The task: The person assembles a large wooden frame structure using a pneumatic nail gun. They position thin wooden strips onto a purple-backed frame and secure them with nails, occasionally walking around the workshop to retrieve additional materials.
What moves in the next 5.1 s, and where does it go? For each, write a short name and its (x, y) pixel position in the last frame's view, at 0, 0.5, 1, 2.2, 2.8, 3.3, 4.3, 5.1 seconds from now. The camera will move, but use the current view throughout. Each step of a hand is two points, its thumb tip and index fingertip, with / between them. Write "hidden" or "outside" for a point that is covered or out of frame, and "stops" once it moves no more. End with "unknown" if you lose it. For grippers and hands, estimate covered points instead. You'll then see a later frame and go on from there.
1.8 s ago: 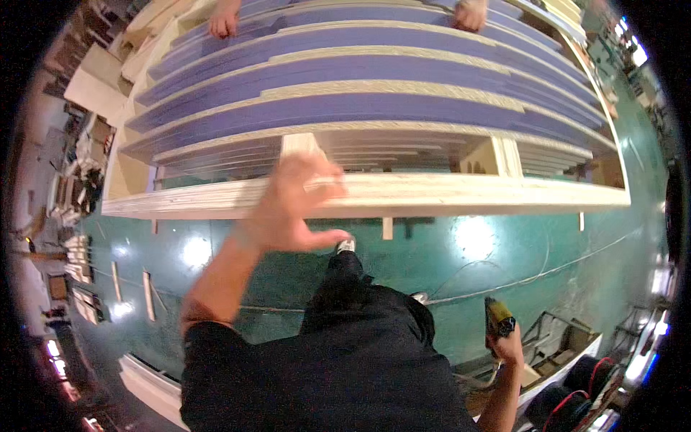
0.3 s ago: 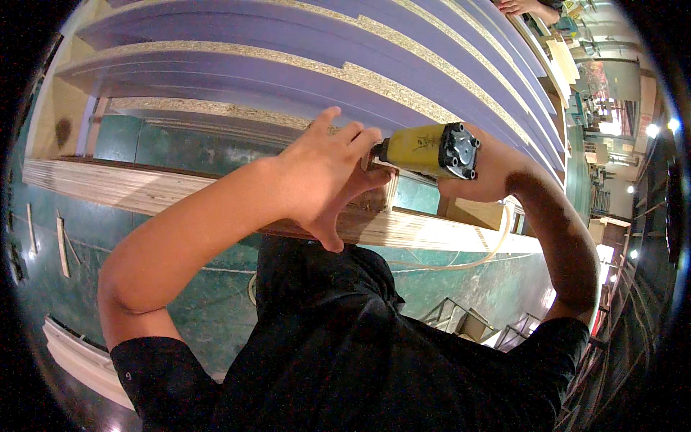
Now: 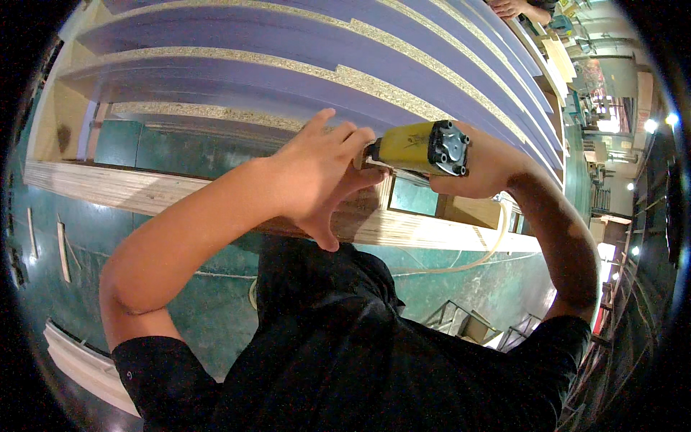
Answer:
yellow and black pneumatic nail gun: (419, 149) (440, 161) (532, 207) (523, 197) (524, 199) (532, 240) hidden hidden
left hand: (327, 246)/(383, 171) (328, 234)/(378, 171) (410, 211)/(420, 147) (477, 242)/(494, 206) (474, 241)/(499, 206) (484, 244)/(501, 215) (135, 290)/(129, 282) (50, 202)/(47, 195)
right hand: (435, 194)/(421, 149) (451, 196)/(446, 160) (531, 232)/(533, 199) (530, 217)/(525, 193) (529, 220)/(527, 194) (537, 260)/(533, 229) (145, 300)/(128, 288) (50, 211)/(52, 195)

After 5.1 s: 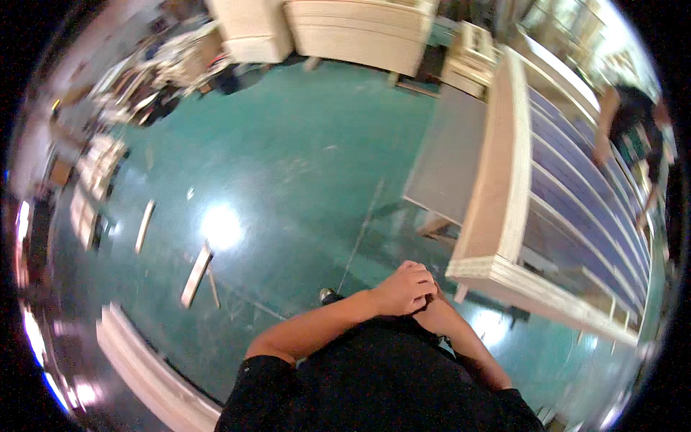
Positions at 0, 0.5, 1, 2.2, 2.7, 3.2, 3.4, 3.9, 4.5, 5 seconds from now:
yellow and black pneumatic nail gun: hidden (424, 319) (490, 397) (544, 220) (546, 216) (552, 171) (550, 178) (551, 181) (537, 191) (537, 181)
left hand: (424, 301)/(433, 294) (455, 286)/(466, 285) (494, 179)/(540, 198) (501, 189)/(533, 208) (503, 182)/(546, 199) (506, 158)/(541, 169) (505, 163)/(543, 173) (509, 161)/(536, 176) (510, 139)/(541, 142) (506, 132)/(540, 145)
right hand: (408, 308)/(407, 289) (417, 330)/(434, 318) (471, 389)/(482, 388) (534, 217)/(540, 222) (537, 215)/(543, 217) (541, 170)/(544, 175) (537, 176)/(542, 180) (539, 178)/(543, 182) (522, 183)/(526, 192) (522, 175)/(531, 184)

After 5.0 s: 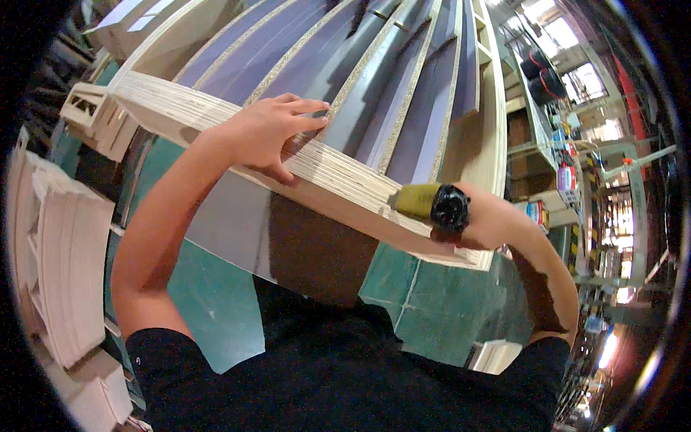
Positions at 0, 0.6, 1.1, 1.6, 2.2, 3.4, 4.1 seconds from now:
yellow and black pneumatic nail gun: (432, 205) (368, 141) (370, 139) (376, 152) (319, 107) (301, 113) (299, 117)
left hand: (289, 178)/(323, 118) (308, 184)/(330, 130) (310, 184)/(331, 131) (303, 182)/(329, 131) (244, 150)/(279, 89) (251, 156)/(285, 94) (191, 132)/(227, 75)
right hand: (435, 244)/(425, 209) (375, 178)/(368, 152) (377, 176)/(365, 151) (383, 188)/(374, 164) (328, 142)/(321, 121) (309, 148)/(296, 125) (310, 147)/(303, 125)

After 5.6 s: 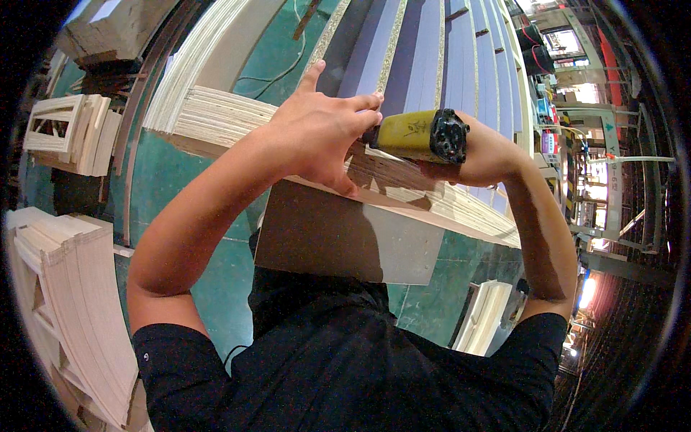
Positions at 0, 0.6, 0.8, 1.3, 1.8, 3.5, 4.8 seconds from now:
yellow and black pneumatic nail gun: (420, 136) (434, 156) (415, 124) (361, 103) (362, 98) hidden (518, 143)
left hand: (347, 189)/(373, 113) (302, 173)/(348, 80) (270, 165)/(315, 81) (280, 161)/(316, 84) (284, 164)/(320, 83) (454, 293)/(457, 293) (521, 158)/(517, 153)
right hand: (429, 179)/(413, 141) (448, 191)/(430, 166) (430, 167)/(413, 132) (376, 150)/(357, 116) (368, 148)/(351, 111) (406, 340)/(404, 339) (518, 150)/(519, 139)

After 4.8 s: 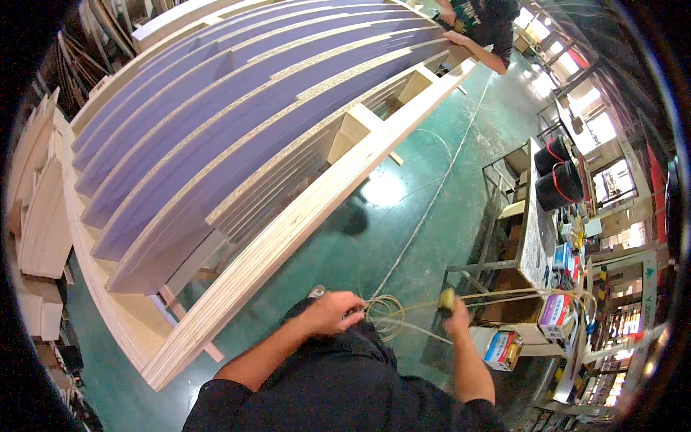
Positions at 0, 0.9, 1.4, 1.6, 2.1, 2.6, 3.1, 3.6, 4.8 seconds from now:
yellow and black pneumatic nail gun: (446, 302) (478, 91) (324, 62) (318, 72) (315, 74) (415, 46) (471, 44) (429, 36) (283, 56)
left hand: (359, 318)/(359, 307) (293, 130)/(278, 112) (296, 124)/(286, 119) (296, 124)/(288, 117) (295, 124)/(290, 117) (297, 121)/(286, 116) (341, 87)/(330, 65) (309, 83)/(294, 68) (275, 100)/(266, 96)
right hand: (441, 313)/(450, 296) (482, 101)/(465, 102) (351, 64)/(330, 63) (341, 72)/(323, 74) (335, 75)/(319, 77) (424, 54)/(414, 47) (478, 47)/(469, 41) (439, 48)/(421, 28) (302, 58)/(290, 58)

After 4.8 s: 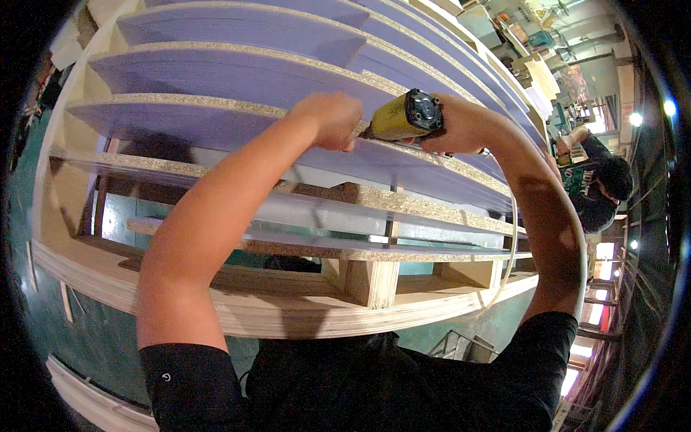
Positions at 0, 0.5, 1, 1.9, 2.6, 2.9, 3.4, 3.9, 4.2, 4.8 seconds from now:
yellow and black pneumatic nail gun: (404, 117) (406, 105) (409, 70) (435, 91) (506, 146) (527, 166) (553, 195) (519, 137) (515, 132) (527, 147)
left hand: (345, 145)/(344, 128) (344, 148)/(342, 129) (355, 100)/(353, 75) (352, 90)/(354, 78) (281, 48)/(285, 40) (276, 51)/(281, 39) (372, 88)/(374, 56) (464, 136)/(466, 123) stops
right hand: (417, 147)/(408, 127) (429, 137)/(416, 119) (427, 97)/(420, 87) (445, 106)/(446, 105) (537, 296)/(538, 290) (545, 287)/(546, 279) (559, 206)/(561, 196) (528, 160)/(522, 144) (524, 157)/(515, 138) (532, 167)/(528, 155)

